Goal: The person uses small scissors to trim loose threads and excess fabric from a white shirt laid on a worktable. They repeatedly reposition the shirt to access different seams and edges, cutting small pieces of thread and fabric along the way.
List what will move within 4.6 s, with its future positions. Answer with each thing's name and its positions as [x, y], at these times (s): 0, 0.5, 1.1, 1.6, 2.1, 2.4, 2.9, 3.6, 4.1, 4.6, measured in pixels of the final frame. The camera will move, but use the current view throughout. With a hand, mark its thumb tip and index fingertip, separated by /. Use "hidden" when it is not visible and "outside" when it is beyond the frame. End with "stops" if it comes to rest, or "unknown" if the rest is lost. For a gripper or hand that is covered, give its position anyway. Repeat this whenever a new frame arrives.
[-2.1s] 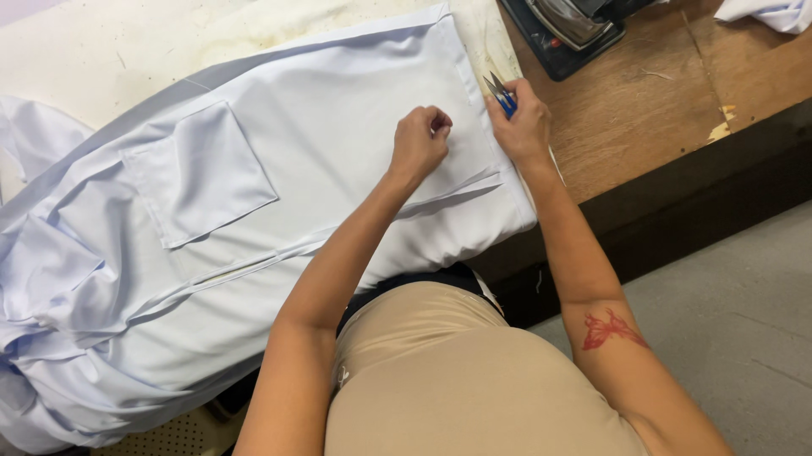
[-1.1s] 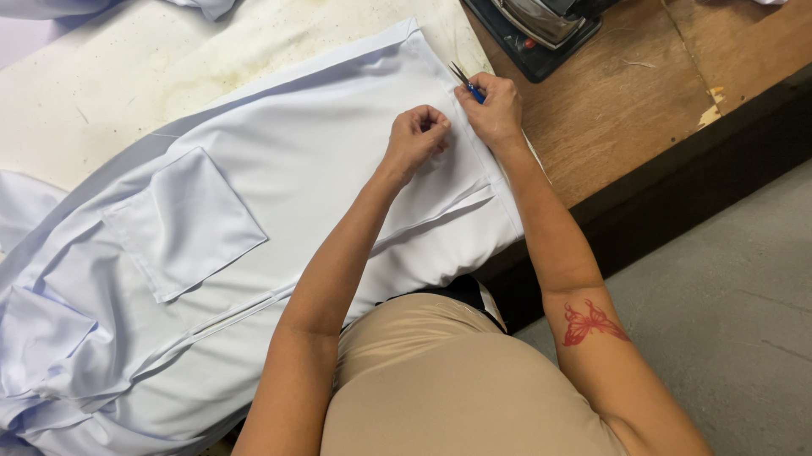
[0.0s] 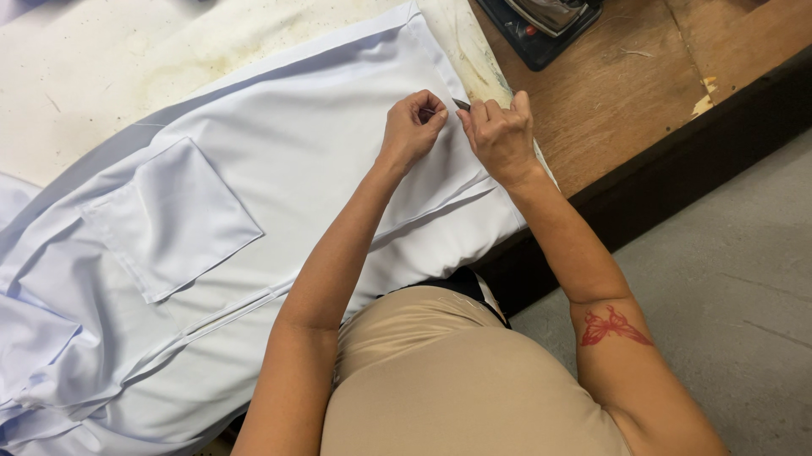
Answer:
blue-handled thread snips: [466, 108] [490, 115] [487, 59] outside [480, 56] [451, 59] [438, 58] [487, 30] [443, 2] outside
white shirt with patch pocket: [226, 239] [232, 244] [246, 247] [241, 232] [227, 240] [233, 237] [239, 243] [230, 239] [237, 245] [237, 250]
left hand: [444, 112]/[439, 117] [408, 174]/[401, 136] [323, 189]/[298, 145] [229, 148]/[223, 91] [359, 103]/[359, 78] [415, 55]/[416, 45] [408, 36]/[407, 39] outside outside outside
right hand: [457, 114]/[476, 119] [478, 112]/[502, 103] [471, 58]/[475, 78] [435, 8]/outside [464, 59]/[458, 61] [455, 52]/[453, 65] [433, 65]/[443, 51] [471, 23]/[479, 25] [430, 1]/[439, 5] outside

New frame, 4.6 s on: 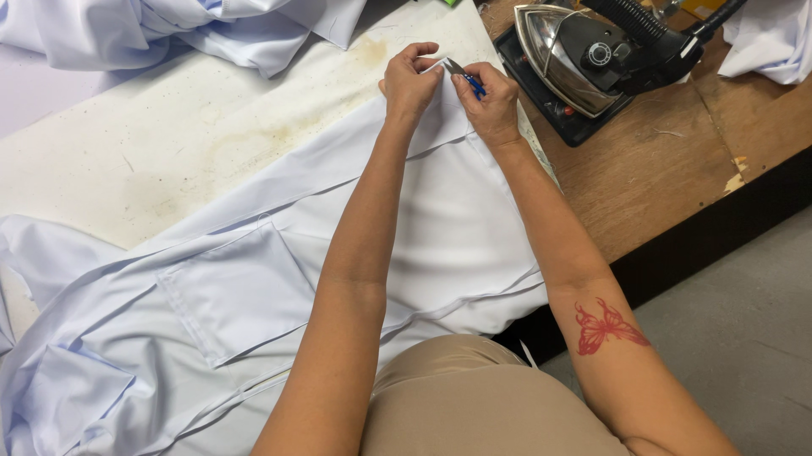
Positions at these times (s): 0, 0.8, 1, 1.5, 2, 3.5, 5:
blue-handled thread snips: [467, 79] [499, 141] [503, 134] [495, 141] [482, 154] [468, 90] [477, 135]
left hand: [441, 69]/[436, 47] [477, 142]/[462, 127] [468, 132]/[461, 131] [464, 141]/[453, 135] [447, 118]/[439, 122] [462, 137]/[461, 133] [455, 138]/[456, 140]
right hand: [455, 76]/[464, 75] [503, 143]/[496, 147] [509, 136]/[498, 142] [498, 138]/[491, 146] [473, 153]/[482, 151] [458, 104]/[464, 103] [479, 141]/[493, 148]

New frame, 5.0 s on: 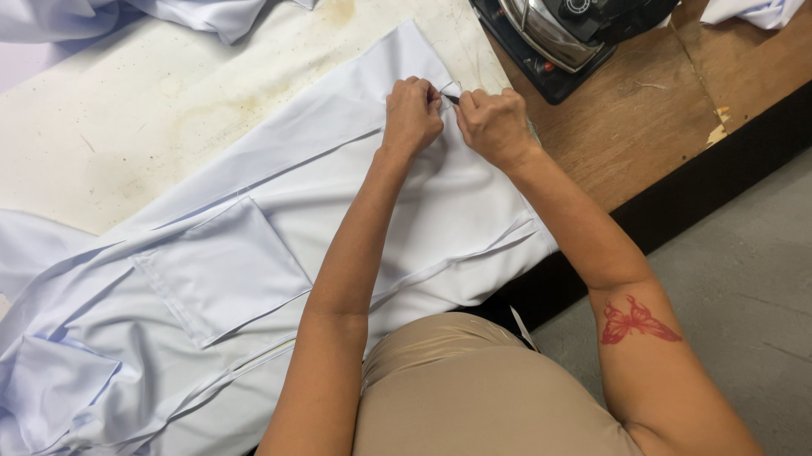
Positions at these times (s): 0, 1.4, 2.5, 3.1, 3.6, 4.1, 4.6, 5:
blue-handled thread snips: [455, 100] [461, 105] [444, 96] [504, 81] [468, 86] [457, 109] [455, 111] [493, 96]
left hand: [433, 105]/[435, 107] [436, 103]/[437, 105] [430, 100]/[433, 92] [438, 107]/[434, 92] [437, 118]/[429, 105] [433, 116]/[433, 99] [432, 120]/[434, 102] [425, 114]/[434, 89]
right hand: [458, 107]/[473, 113] [465, 110]/[477, 114] [444, 95]/[448, 92] [491, 77]/[499, 83] [454, 91]/[469, 90] [457, 119]/[471, 118] [457, 115]/[470, 121] [471, 95]/[486, 94]

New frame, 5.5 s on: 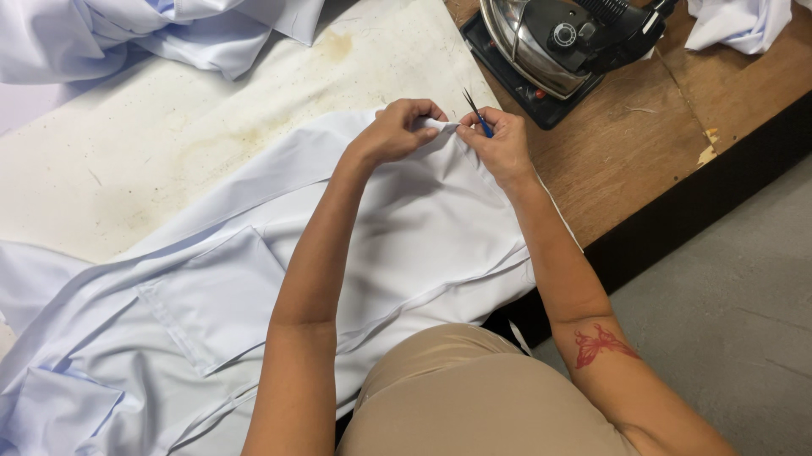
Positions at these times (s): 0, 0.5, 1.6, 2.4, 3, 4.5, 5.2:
blue-handled thread snips: [480, 118] [443, 148] [472, 154] [493, 122] [451, 90] [258, 371] [268, 349]
white shirt with patch pocket: [251, 304] [250, 294] [258, 289] [252, 300] [284, 298] [276, 337] [273, 341]
left hand: [435, 133]/[441, 125] [430, 146]/[431, 143] [445, 144]/[446, 135] [440, 106]/[454, 89] [340, 340]/[283, 321] [248, 360]/[235, 357] [243, 363]/[240, 354]
right hand: [458, 128]/[463, 126] [440, 140]/[443, 139] [457, 149]/[463, 164] [480, 114]/[489, 109] [468, 103]/[461, 88] [253, 380]/[265, 366] [261, 358]/[277, 346]

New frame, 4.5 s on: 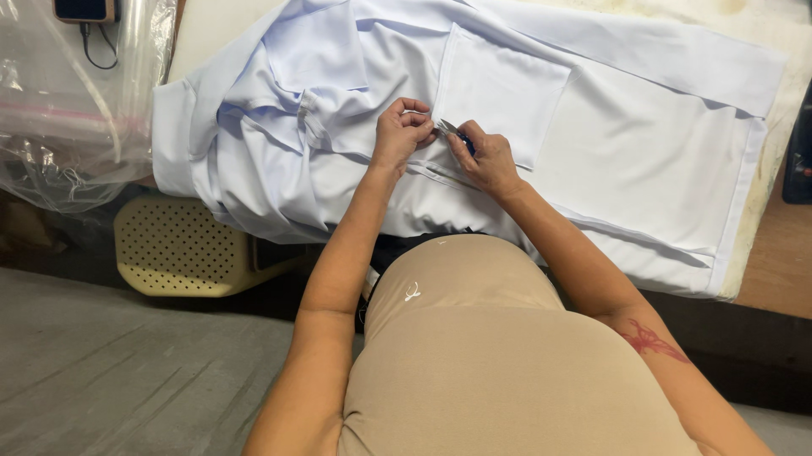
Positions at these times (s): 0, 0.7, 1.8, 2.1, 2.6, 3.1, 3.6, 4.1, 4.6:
blue-handled thread snips: [457, 134] [474, 131] [479, 123] [486, 113] [469, 120] [466, 118] [466, 117] [466, 115] [462, 122]
left hand: [433, 123]/[426, 111] [432, 120]/[437, 112] [436, 110]/[438, 106] [444, 107]/[442, 92] [440, 104]/[437, 80] [438, 104]/[437, 76] [438, 103]/[436, 72] [445, 109]/[437, 66] [438, 112]/[433, 67]
right hand: [450, 136]/[460, 138] [468, 130]/[474, 137] [473, 129]/[476, 127] [472, 121]/[485, 120] [459, 119]/[472, 130] [457, 113]/[467, 126] [461, 115]/[468, 129] [466, 112]/[470, 130] [465, 117]/[465, 143]

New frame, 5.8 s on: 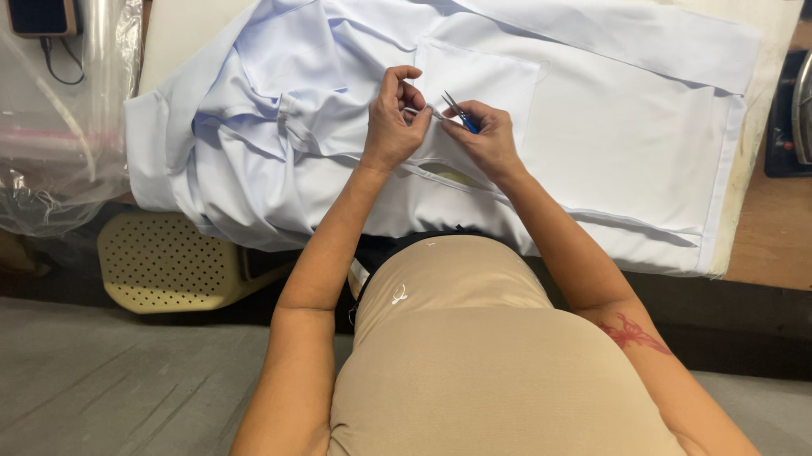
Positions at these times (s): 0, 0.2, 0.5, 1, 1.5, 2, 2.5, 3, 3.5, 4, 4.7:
blue-handled thread snips: [462, 115] [463, 111] [461, 97] [452, 126] [440, 120] [440, 116] [434, 119] [467, 108] [477, 83] [441, 124] [446, 118]
left hand: [429, 106]/[417, 73] [430, 108]/[424, 95] [440, 114]/[439, 110] [427, 105]/[423, 107] [423, 101]/[420, 106] [422, 99]/[420, 105] [422, 97]/[420, 104] [410, 90]/[411, 98] [364, 114]/[373, 85] [417, 99]/[417, 87] [419, 92]/[416, 75]
right hand: [446, 123]/[447, 116] [450, 115]/[450, 114] [447, 104]/[450, 108] [444, 131]/[461, 131] [434, 127]/[453, 131] [436, 123]/[454, 128] [433, 126]/[452, 134] [458, 106]/[464, 116] [483, 82]/[474, 103] [434, 127]/[447, 121] [433, 123]/[448, 121]

